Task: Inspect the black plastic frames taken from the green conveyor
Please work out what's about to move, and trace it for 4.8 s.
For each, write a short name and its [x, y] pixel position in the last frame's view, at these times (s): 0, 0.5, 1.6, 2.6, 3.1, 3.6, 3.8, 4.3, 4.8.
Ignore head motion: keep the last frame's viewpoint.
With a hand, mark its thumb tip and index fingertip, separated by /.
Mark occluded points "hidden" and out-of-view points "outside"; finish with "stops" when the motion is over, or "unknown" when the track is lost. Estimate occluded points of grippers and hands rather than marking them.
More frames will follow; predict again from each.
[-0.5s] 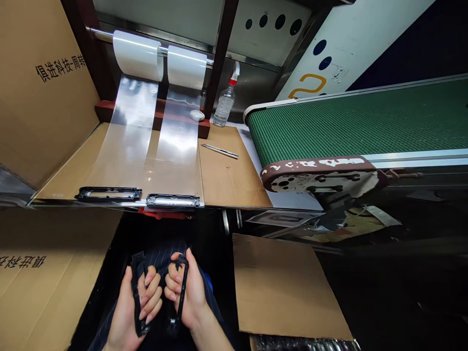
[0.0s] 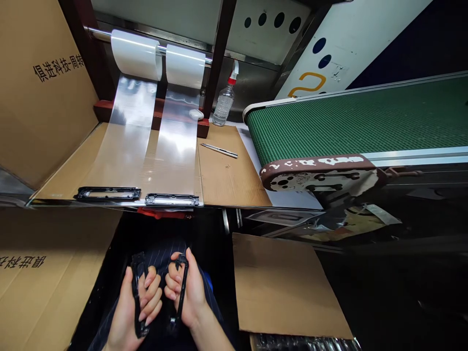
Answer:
black plastic frame: [140, 295] [142, 295] [151, 285] [163, 301] [161, 302] [162, 297] [165, 298] [163, 302] [163, 297]
black plastic frame: [180, 289] [181, 289] [187, 271] [168, 302] [165, 303] [167, 298] [169, 299] [168, 303] [167, 298]
left hand: [138, 264]/[148, 282] [140, 263]/[149, 282] [145, 263]/[159, 261] [169, 270]/[178, 290] [170, 268]/[178, 290] [169, 267]/[176, 283] [171, 269]/[176, 283] [172, 270]/[180, 300] [165, 272]/[177, 281]
right hand: [189, 249]/[173, 257] [190, 248]/[174, 258] [201, 244]/[184, 245] [171, 253]/[171, 261] [170, 255]/[170, 262] unknown

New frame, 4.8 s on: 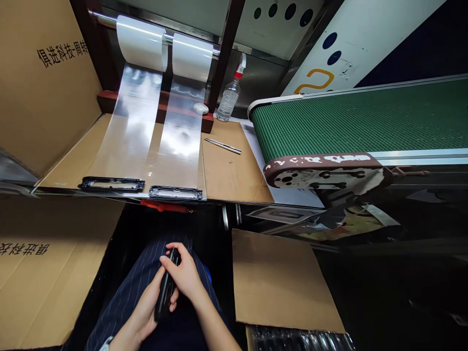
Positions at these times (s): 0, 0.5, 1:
left hand: [167, 263]/[178, 272] [166, 261]/[175, 274] [171, 267]/[176, 288]
right hand: [164, 257]/[166, 247] [165, 254]/[165, 246] [174, 254]/[162, 256]

